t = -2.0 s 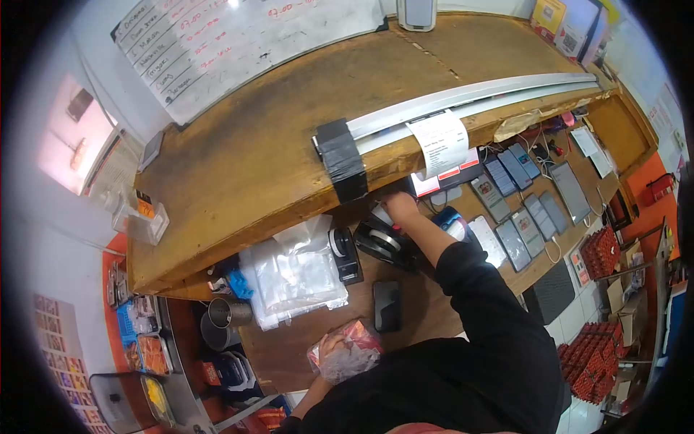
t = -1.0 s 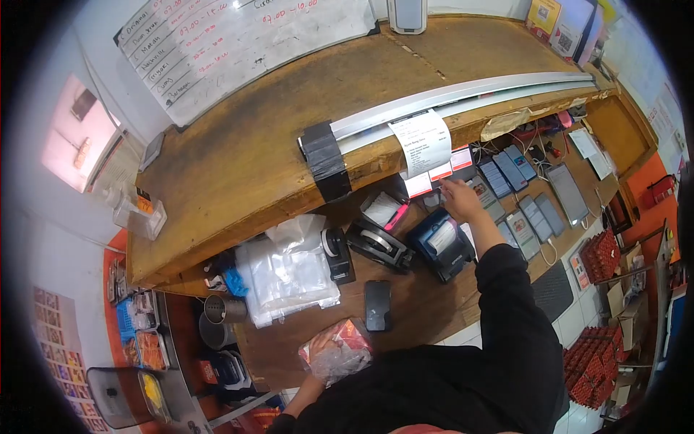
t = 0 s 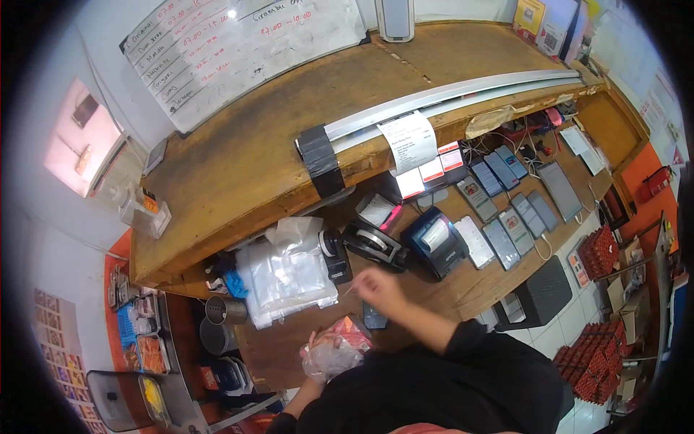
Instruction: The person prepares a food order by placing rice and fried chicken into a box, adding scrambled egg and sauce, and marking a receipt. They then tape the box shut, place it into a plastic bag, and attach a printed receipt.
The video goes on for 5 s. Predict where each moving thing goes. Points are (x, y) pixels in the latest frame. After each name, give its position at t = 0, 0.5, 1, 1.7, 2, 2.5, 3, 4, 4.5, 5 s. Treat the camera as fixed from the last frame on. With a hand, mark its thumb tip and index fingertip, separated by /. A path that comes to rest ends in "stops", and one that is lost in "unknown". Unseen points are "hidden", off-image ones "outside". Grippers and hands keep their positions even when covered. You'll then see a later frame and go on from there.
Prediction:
red food box in clear plastic bag: (337, 346) (334, 351) (346, 343) (335, 352) (334, 345) (335, 346) (338, 352) (314, 337) stops
white printed receipt: (410, 141) (410, 141) (410, 141) (410, 141) (410, 141) (410, 141) (410, 141) (410, 141) (375, 296) (374, 338)
left hand: (343, 346)/(338, 335) (352, 346)/(350, 335) (339, 341)/(332, 332) (333, 349)/(333, 346) (328, 344)/(333, 342) (328, 345)/(338, 344) (345, 356)/(338, 349) (313, 343)/(302, 334) (343, 330)/(346, 313) (375, 341)/(375, 319)
right hand: (359, 285)/(359, 283) (345, 335)/(346, 328) (338, 337)/(341, 331) (339, 370)/(336, 364) (338, 356)/(336, 352) (338, 350)/(343, 334) (342, 346)/(340, 343) (447, 197)/(444, 195) (377, 284)/(380, 282) (391, 267)/(395, 250)

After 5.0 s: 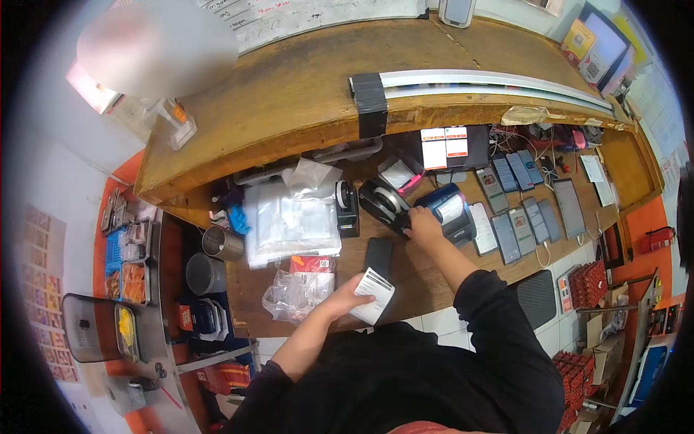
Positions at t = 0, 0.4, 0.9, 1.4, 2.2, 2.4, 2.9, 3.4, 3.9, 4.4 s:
red food box in clear plastic bag: (307, 288) (307, 288) (307, 288) (307, 288) (306, 287) (308, 287) (325, 284) (460, 30) (454, 32) (454, 32)
white printed receipt: (373, 295) (392, 285) (416, 268) (410, 277) (305, 323) (309, 321) (357, 328) (482, 62) (480, 48) (480, 48)
short pink-edged order slip: (450, 208) (450, 208) (450, 208) (450, 208) (450, 208) (450, 208) (450, 208) (450, 208) (450, 208) (459, 227)
left hand: (374, 298)/(376, 277) (392, 288)/(404, 268) (418, 249)/(422, 256) (407, 253)/(404, 257) (288, 310)/(290, 304) (287, 309)/(291, 302) (302, 332)/(305, 322) (286, 326)/(290, 321) (292, 331)/(293, 327) (314, 310)/(314, 305)
right hand: (403, 230)/(410, 214) (394, 229)/(403, 238) (441, 285)/(442, 296) (434, 287)/(437, 296) (329, 313)/(336, 308) (325, 310)/(334, 306) (358, 301)/(360, 297) (496, 40)/(482, 44) (439, 190)/(433, 174) (474, 230)/(466, 218)

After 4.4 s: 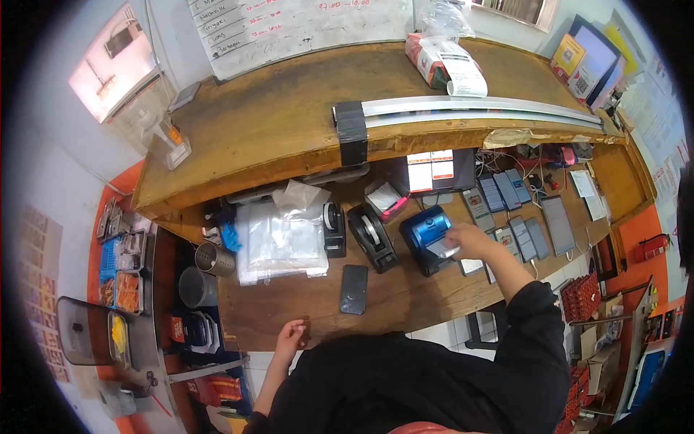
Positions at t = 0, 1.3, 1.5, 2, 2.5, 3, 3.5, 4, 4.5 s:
long pink-edged receipt: hidden hidden hidden hidden (380, 316) (374, 226) (383, 157) (374, 154) (323, 279)
short pink-edged order slip: (442, 248) (352, 308) (353, 317) (353, 312) (354, 317) (350, 260) (351, 283) (288, 346) (243, 406)
left hand: (301, 326)/(301, 322) (362, 303)/(359, 297) (366, 300)/(360, 294) (359, 291)/(356, 289) (371, 298)/(369, 293) (349, 230)/(349, 226) (349, 259)/(349, 250) (271, 329)/(273, 323) (220, 399)/(219, 391)
right hand: (457, 251)/(449, 240) (363, 303)/(349, 265) (354, 292)/(354, 281) (361, 286)/(366, 288) (361, 277)/(366, 275) (422, 201)/(420, 189) (414, 130)/(406, 121) (414, 122)/(414, 113) (233, 351)/(241, 350)

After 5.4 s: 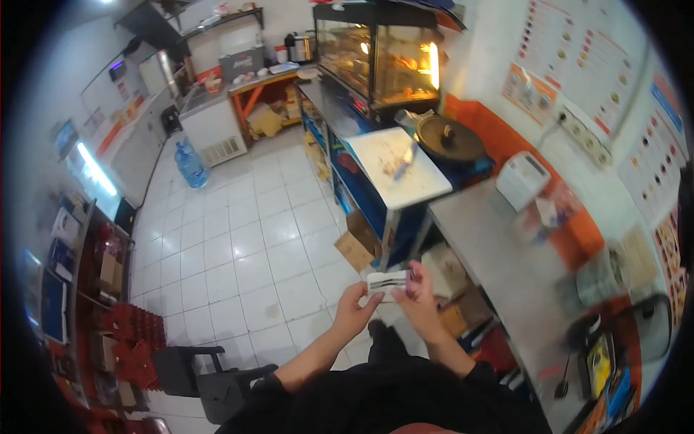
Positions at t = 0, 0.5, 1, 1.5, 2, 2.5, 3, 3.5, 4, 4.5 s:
short pink-edged order slip: (388, 283) (299, 176) (351, 18) (355, 10) stops
left hand: (381, 297)/(376, 293) (276, 211)/(275, 211) (249, 147)/(249, 147) (285, 123)/(288, 124) (297, 97)/(301, 99) (311, 23)/(315, 21) outside outside outside outside
right hand: (400, 289)/(409, 271) (304, 160)/(305, 165) (358, 12)/(362, 5) (355, 8)/(363, 6) (355, 8)/(363, 4) (338, 22)/(341, 14) (357, 107)/(357, 110) (369, 140)/(366, 145) (359, 175)/(363, 180) (365, 166)/(366, 171)

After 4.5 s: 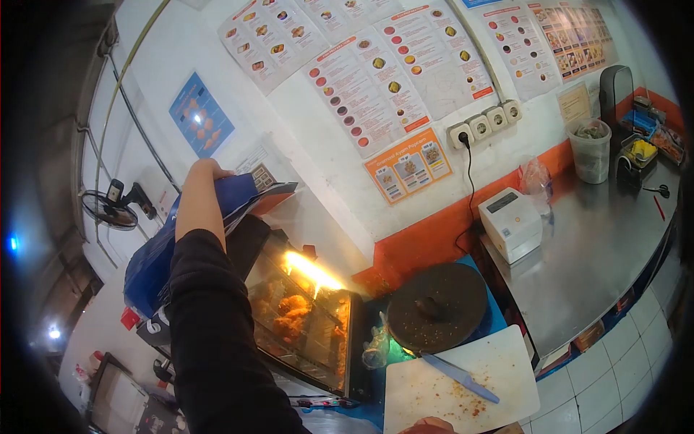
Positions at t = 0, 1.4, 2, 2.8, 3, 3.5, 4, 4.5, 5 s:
blue cardboard food box: (235, 191) (231, 184) (220, 141) outside outside outside outside outside outside
left hand: (232, 176)/(211, 175) (220, 174)/(212, 177) (197, 144)/(192, 144) outside outside outside unknown
right hand: (409, 424)/(413, 423) (422, 429)/(426, 433) (416, 430)/(419, 432) outside/(399, 427) outside outside outside outside outside

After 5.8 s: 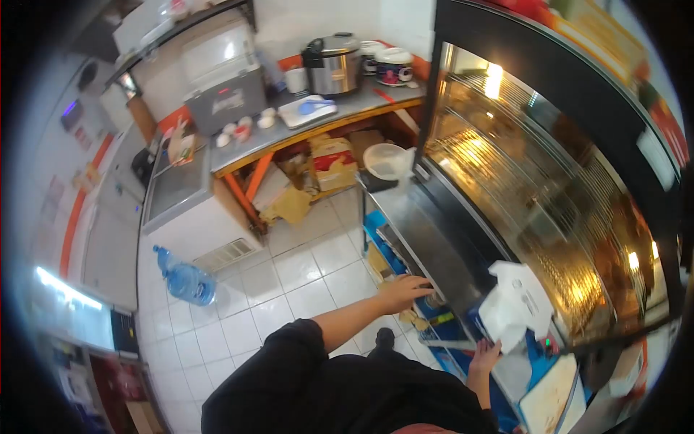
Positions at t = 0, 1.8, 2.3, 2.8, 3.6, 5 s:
paper-wrapped rice ball: (269, 113) hidden (281, 114) (394, 267) (512, 310) (579, 349)

